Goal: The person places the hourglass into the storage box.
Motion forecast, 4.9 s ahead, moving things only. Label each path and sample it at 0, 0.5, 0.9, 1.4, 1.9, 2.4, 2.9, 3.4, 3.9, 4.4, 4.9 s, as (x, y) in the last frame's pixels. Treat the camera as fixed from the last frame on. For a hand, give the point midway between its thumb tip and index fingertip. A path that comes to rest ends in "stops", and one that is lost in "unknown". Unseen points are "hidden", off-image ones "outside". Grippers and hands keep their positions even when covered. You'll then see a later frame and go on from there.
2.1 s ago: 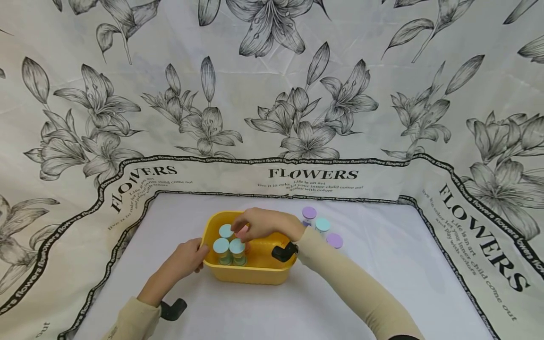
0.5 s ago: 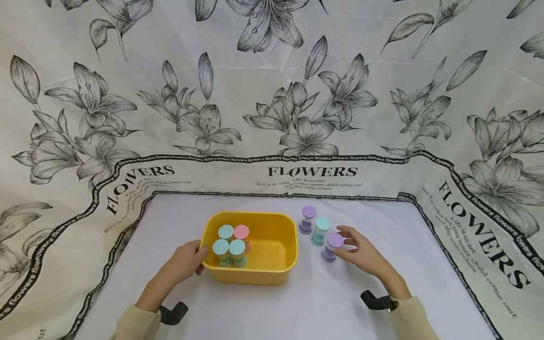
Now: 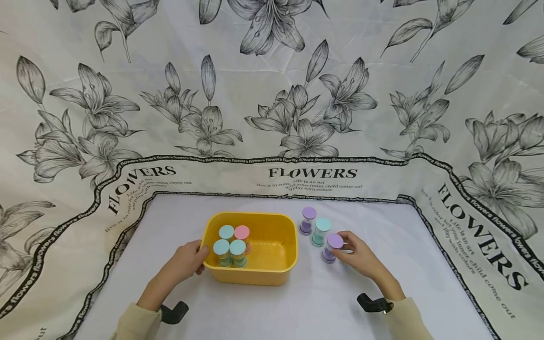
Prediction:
purple hourglass: (332, 247) (330, 247) (322, 234) (299, 213) (265, 230) (258, 235) (259, 239) stops
right hand: (340, 242) (338, 241) (329, 229) (305, 209) (272, 223) (265, 233) (268, 236) (267, 237) (265, 236) (268, 230) (295, 204)

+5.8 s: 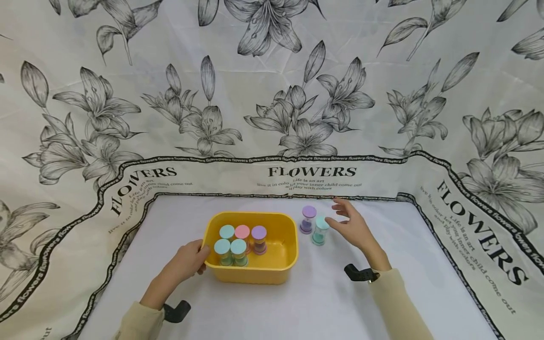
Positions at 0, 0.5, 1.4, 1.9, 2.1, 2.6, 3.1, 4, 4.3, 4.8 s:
mint green hourglass: (320, 231) (320, 229) (320, 231) (321, 215) (317, 208) (293, 203) (273, 213) (255, 242) (256, 245) (255, 248)
right hand: (338, 208) (331, 222) (330, 223) (331, 208) (326, 202) (302, 198) (281, 208) (262, 238) (263, 243) (264, 247)

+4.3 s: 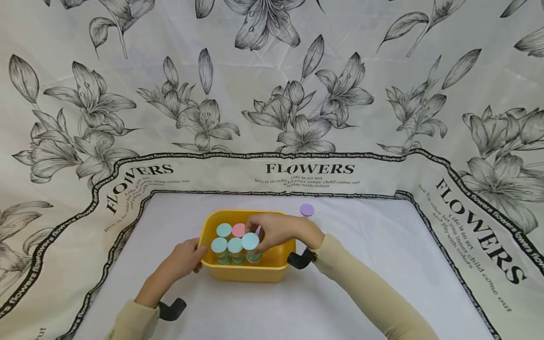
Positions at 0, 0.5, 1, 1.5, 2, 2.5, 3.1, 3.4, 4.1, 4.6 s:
right hand: (261, 244) (261, 248) (262, 249) (263, 251) (263, 252) (260, 247) (282, 200) (307, 187) (315, 208) (314, 212)

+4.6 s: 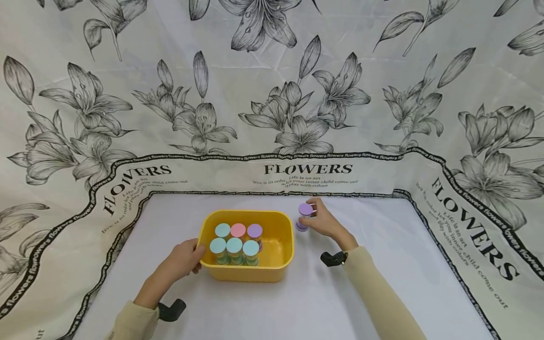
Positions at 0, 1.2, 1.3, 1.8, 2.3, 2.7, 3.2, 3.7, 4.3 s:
purple hourglass: (303, 217) (303, 218) (301, 214) (290, 196) (274, 189) (265, 197) (257, 208) (260, 219) (264, 227)
right hand: (312, 210) (314, 208) (313, 205) (300, 187) (288, 179) (276, 186) (267, 197) (270, 206) (274, 221)

